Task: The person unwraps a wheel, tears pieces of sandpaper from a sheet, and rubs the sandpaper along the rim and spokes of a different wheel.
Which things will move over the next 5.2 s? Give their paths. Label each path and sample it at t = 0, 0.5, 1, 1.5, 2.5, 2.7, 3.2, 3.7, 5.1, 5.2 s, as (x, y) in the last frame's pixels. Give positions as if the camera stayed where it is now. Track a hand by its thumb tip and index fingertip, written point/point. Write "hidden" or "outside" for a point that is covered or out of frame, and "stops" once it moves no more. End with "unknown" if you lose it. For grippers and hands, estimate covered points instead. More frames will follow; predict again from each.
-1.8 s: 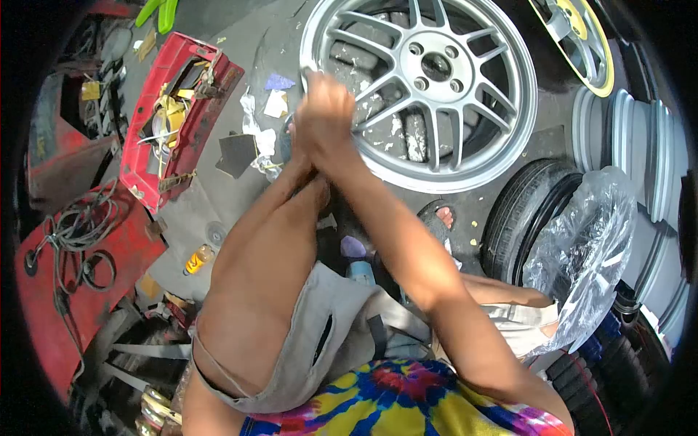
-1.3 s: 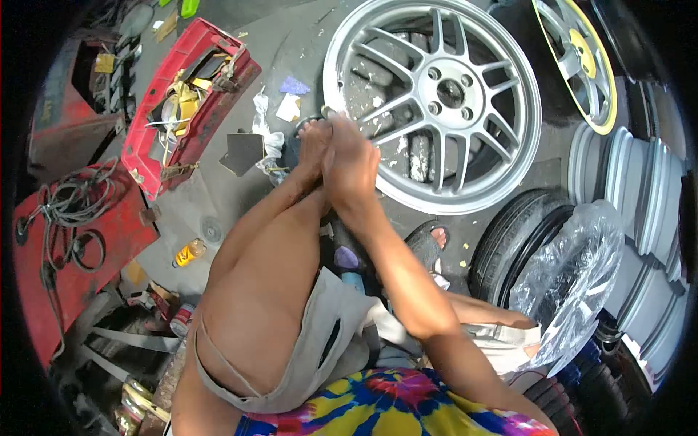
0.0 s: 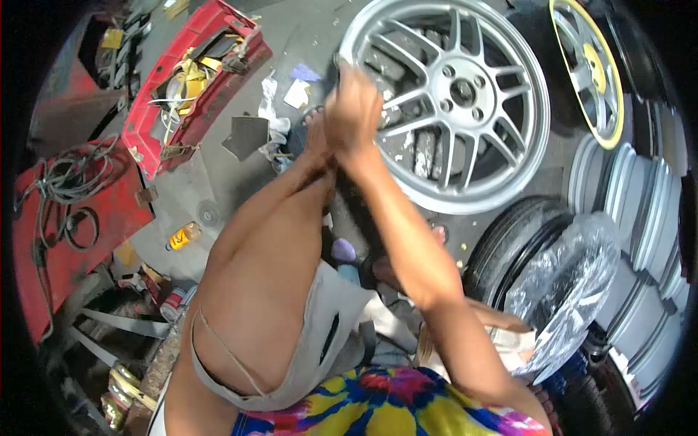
folded yellow-backed sandpaper piece: (342, 63) (357, 101) (415, 129) (446, 135) (364, 113) (357, 106) (368, 127) (375, 147) (372, 126) (374, 150)
left hand: (316, 150)/(318, 150) (314, 134)/(318, 136) (323, 124)/(330, 131) (351, 98)/(332, 102) (355, 128)/(370, 106) (349, 116)/(362, 99) (342, 135)/(367, 119) (355, 147)/(373, 135) (355, 139)/(367, 130) (357, 146)/(371, 137)
right hand: (338, 101)/(341, 75) (342, 116)/(351, 96) (416, 147)/(414, 130) (459, 134)/(446, 122) (486, 98)/(490, 99) (482, 97)/(488, 101) stops

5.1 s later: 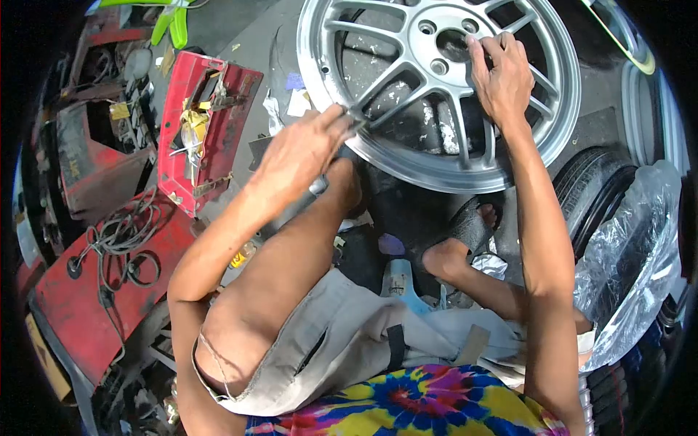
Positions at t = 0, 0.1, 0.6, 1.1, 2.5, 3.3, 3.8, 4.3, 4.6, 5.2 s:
folded yellow-backed sandpaper piece: (353, 120) (362, 147) (342, 109) (327, 83) (324, 74) (321, 82) (356, 153) (360, 153) (349, 151) (349, 142)
left hand: (337, 141)/(351, 126) (339, 149)/(355, 133) (326, 136)/(339, 117) (314, 109)/(324, 87) (319, 104)/(326, 82) (314, 106)/(324, 92) (345, 156)/(347, 143) (340, 142)/(347, 165) (324, 150)/(325, 148) (313, 135)/(318, 118)
right hand: (468, 44)/(480, 47) (469, 42)/(481, 46) (470, 44)/(481, 48) (468, 43)/(480, 48) (467, 44)/(479, 48) (467, 43)/(479, 45) (469, 45)/(480, 46) (367, 174)/(368, 131) (361, 173)/(367, 129) (360, 137)/(359, 142)

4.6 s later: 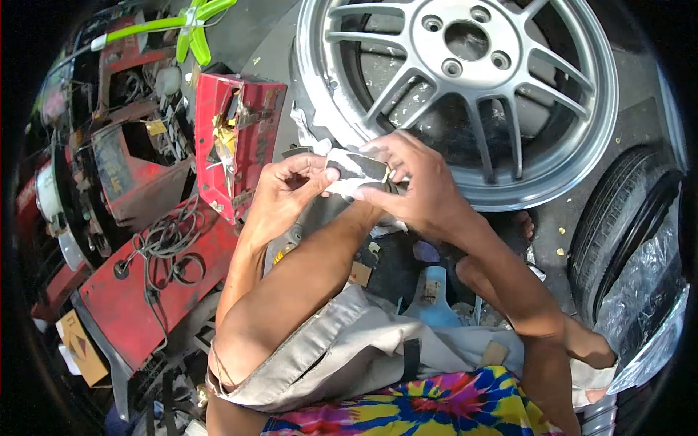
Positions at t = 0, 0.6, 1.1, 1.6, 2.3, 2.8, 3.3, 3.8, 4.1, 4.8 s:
folded yellow-backed sandpaper piece: (357, 173) (355, 166) (341, 192) (339, 180) (334, 190) (338, 196) (356, 152) (299, 85) (325, 128) (326, 118)
left hand: (333, 174)/(336, 170) (316, 163)/(323, 143) (330, 186)/(322, 187) (318, 181)/(320, 165) (314, 185)/(313, 185) (321, 194)/(324, 193) (332, 183)/(336, 168) (334, 187)/(341, 180) (329, 181)/(334, 175) (365, 159)/(377, 163)
right hand: (368, 198)/(373, 150) (364, 161)/(365, 165) (344, 196)/(347, 187) (343, 191)/(342, 179) (347, 177)/(345, 177) (340, 188)/(334, 187) (358, 165)/(364, 147) (304, 102)/(310, 92) (324, 129)/(325, 122) (319, 120)/(326, 110)

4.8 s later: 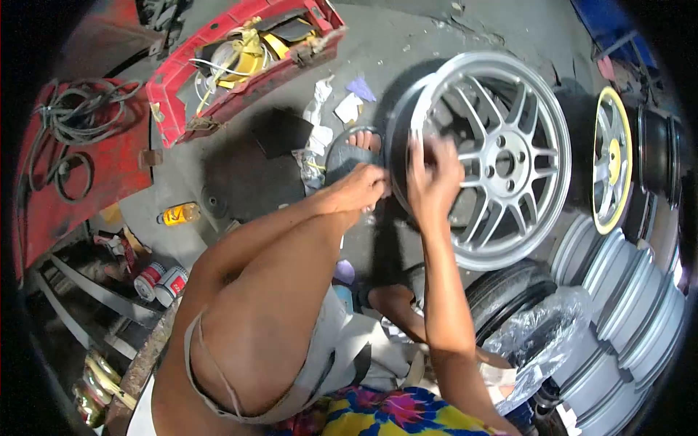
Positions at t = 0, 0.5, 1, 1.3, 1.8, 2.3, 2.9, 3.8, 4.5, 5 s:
folded yellow-backed sandpaper piece: (422, 142) (432, 96) (419, 148) (478, 74) (432, 160) (431, 139) (434, 152) (433, 160) (434, 160) (439, 114)
left hand: (381, 178)/(385, 187) (391, 167)/(388, 158) (389, 164)/(390, 154) (389, 165)/(388, 160) (382, 163)/(384, 156) (390, 164)/(391, 156) (389, 162)/(390, 154) (384, 169)/(389, 158) (387, 165)/(388, 156) (380, 165)/(379, 154)
right hand: (418, 139)/(425, 136) (427, 107)/(434, 107) (417, 143)/(425, 140) (470, 82)/(475, 86) (423, 154)/(437, 153) (421, 136)/(429, 148) (418, 141)/(429, 143) (418, 168)/(426, 169) (420, 160)/(432, 155) (423, 124)/(434, 121)

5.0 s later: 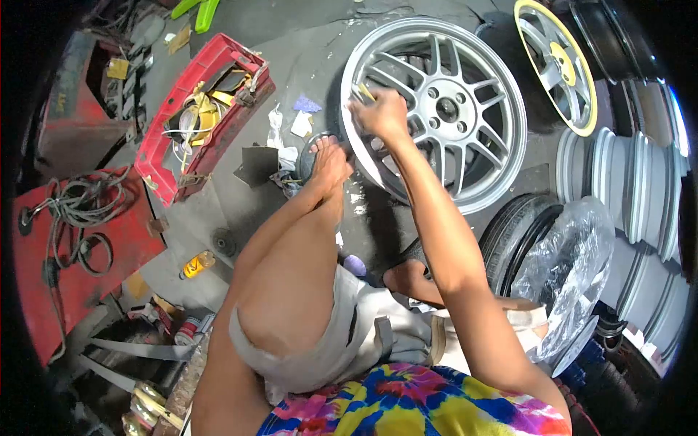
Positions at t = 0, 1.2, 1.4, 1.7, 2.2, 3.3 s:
silver twin-spoke alloy wheel: (441, 112) (441, 112) (441, 112) (441, 112) (435, 121) (484, 166)
folded yellow-backed sandpaper piece: (362, 95) (496, 223) (495, 222) (480, 220) (474, 213) (473, 220)
left hand: (344, 160)/(342, 152) (359, 196)/(378, 176) (360, 174)/(377, 159) (394, 17)/(396, 4) (453, 36)/(439, 13) (482, 204)/(471, 190)
right hand: (352, 109)/(362, 102) (492, 230)/(495, 221) (493, 227)/(495, 218) (481, 217)/(479, 209) (472, 210)/(468, 209) (473, 229)/(478, 214)

